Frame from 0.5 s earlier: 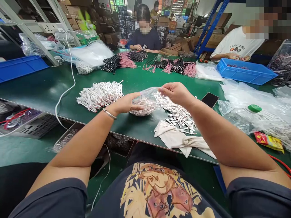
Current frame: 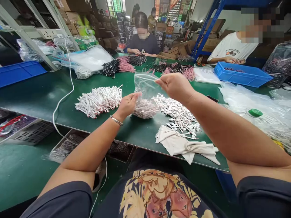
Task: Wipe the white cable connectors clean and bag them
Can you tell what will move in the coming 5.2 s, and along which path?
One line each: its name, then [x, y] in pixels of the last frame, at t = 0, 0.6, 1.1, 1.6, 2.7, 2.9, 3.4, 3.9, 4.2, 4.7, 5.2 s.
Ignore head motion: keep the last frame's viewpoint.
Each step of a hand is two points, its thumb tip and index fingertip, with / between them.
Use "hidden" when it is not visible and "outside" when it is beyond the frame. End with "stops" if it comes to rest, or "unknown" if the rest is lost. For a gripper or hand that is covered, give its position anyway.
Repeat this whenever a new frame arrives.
clear zip bag of white connectors: [146, 97] [139, 92] [140, 82] [139, 80] stops
white fabric glove: [203, 150] [203, 150] [203, 150] [203, 150] [203, 150] [203, 150] [203, 150] [204, 146] [217, 142] stops
pair of short white connector cables: hidden hidden hidden hidden hidden hidden [181, 91] [182, 90] [182, 94] [185, 107] [178, 116]
left hand: [138, 91]/[142, 92] [136, 93]/[136, 91] [141, 98]/[138, 82] [140, 95]/[132, 79] unknown
right hand: [157, 76]/[167, 84] [143, 73]/[150, 78] [142, 63]/[146, 66] [168, 87]/[168, 84] [184, 95]/[184, 93] [178, 99]/[177, 97] [179, 113]/[175, 108] [209, 146]/[206, 137] [217, 137]/[212, 129] [190, 102]/[186, 106] [179, 123]/[180, 123]

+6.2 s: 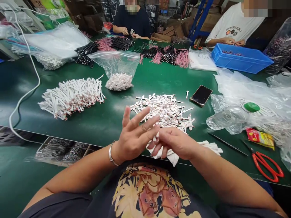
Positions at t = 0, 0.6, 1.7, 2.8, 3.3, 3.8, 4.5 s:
white wiping cloth: [169, 154] [169, 154] [158, 146] [161, 154] [161, 153] [153, 146] [158, 146]
pair of short white connector cables: [156, 137] [138, 156] [113, 124] stops
pair of short white connector cables: hidden hidden [133, 108] [155, 138] [149, 142] [149, 146] [138, 155]
left hand: [153, 134]/[160, 130] [138, 163]/[145, 160] [134, 110]/[132, 110] [155, 139]/[160, 139] [158, 149]/[157, 153] [147, 147]/[152, 142] [141, 150]/[149, 140]
right hand: [158, 131]/[151, 142] [136, 168]/[137, 178] [163, 162]/[158, 158] [156, 129]/[159, 137] [154, 134]/[154, 144] [153, 153]/[146, 148] [148, 160]/[145, 157]

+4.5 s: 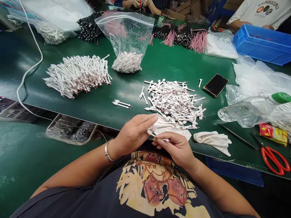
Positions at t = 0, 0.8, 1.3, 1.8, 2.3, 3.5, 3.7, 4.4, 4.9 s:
white wiping cloth: [169, 129] [166, 129] [166, 128] [163, 129] [159, 128] [167, 129] [161, 128] [157, 127] [158, 126]
pair of short white connector cables: [153, 133] [128, 116] [126, 113] [124, 110] [121, 107] stops
short white connector cable: [141, 93] [141, 93] [141, 93] [151, 110] [153, 129] [128, 112] stops
short white connector cable: [145, 99] [145, 99] [145, 99] [145, 99] [145, 99] [146, 99] [145, 101] [153, 131] [125, 111]
left hand: [150, 132]/[161, 122] [123, 119]/[122, 120] [136, 97]/[134, 96] [147, 109]/[146, 111] [147, 130]/[149, 129] [142, 95]/[142, 98] [142, 101]/[142, 102] [146, 133]/[149, 133] [120, 116]/[123, 112]
right hand: [158, 141]/[154, 139] [153, 141]/[147, 134] [161, 143]/[155, 139] [171, 127]/[171, 113] [163, 130]/[159, 125] [161, 144]/[156, 144] [167, 136]/[163, 127] [161, 136]/[157, 135] [162, 134]/[161, 140]

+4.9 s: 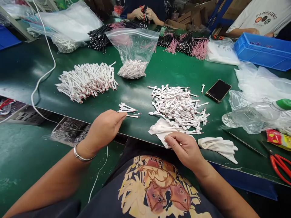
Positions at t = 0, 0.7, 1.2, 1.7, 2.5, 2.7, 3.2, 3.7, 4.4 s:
white wiping cloth: [164, 130] [173, 133] [175, 133] [182, 132] [166, 128] stops
few short white connector cables: hidden hidden [153, 87] [169, 110] [167, 137] [168, 138] [167, 141] [168, 142] [162, 151]
left hand: [126, 120]/[129, 115] [150, 87]/[150, 87] [155, 90]/[151, 90] [178, 109]/[172, 111] [169, 143]/[171, 133] [169, 145]/[174, 136] [172, 151]/[174, 149] [168, 151]/[172, 143] [152, 146]/[163, 136]
right hand: [168, 139]/[166, 144] [185, 138]/[182, 138] [186, 137]/[182, 139] [184, 135]/[182, 126] [172, 133]/[168, 128] [171, 134]/[168, 130] [172, 133]/[168, 133] [179, 138]/[172, 130] [167, 159]/[159, 154]

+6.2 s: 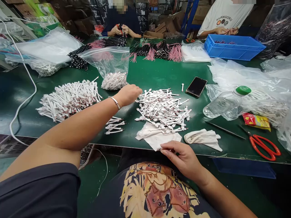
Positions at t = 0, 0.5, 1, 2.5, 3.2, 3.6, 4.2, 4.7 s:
small bunch of white connector cables: hidden hidden [144, 96] [148, 133] [153, 161] [152, 169] [146, 158] [147, 154]
left hand: [138, 95]/[139, 96] [140, 93]/[151, 92] [144, 95]/[143, 98] [153, 128]/[155, 127] [155, 161]/[152, 139] [151, 168]/[155, 146] [148, 154]/[151, 147] [146, 149]/[150, 146]
right hand: [164, 153]/[160, 148] [170, 149]/[165, 145] [172, 150]/[168, 146] [162, 122]/[159, 118] [151, 160]/[153, 159] [152, 159]/[153, 169] [156, 160]/[157, 169] [152, 162]/[153, 169]

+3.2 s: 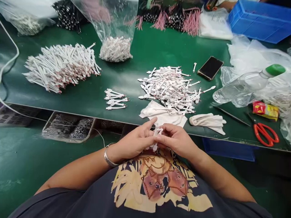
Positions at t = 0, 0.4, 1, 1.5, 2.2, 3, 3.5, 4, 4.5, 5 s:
small bunch of white connector cables: [157, 137] [155, 144] [150, 134] [152, 131] [152, 130] [158, 144] [154, 133] [151, 137] [150, 137] [144, 137]
left hand: [161, 136]/[156, 118] [156, 142]/[158, 124] [153, 130]/[156, 124] [150, 125]/[155, 123] [151, 124]/[157, 122] [155, 141]/[173, 126] [147, 141]/[142, 109] [148, 139]/[150, 123] [147, 140]/[149, 123] [114, 121]/[117, 109]
right hand: [155, 135]/[157, 135] [157, 134]/[157, 144] [161, 136]/[160, 144] [156, 138]/[156, 145] [154, 137]/[155, 145] [156, 141]/[151, 149] [150, 139]/[144, 142] [147, 144]/[142, 148] [146, 147]/[141, 149] [140, 149]/[136, 147]

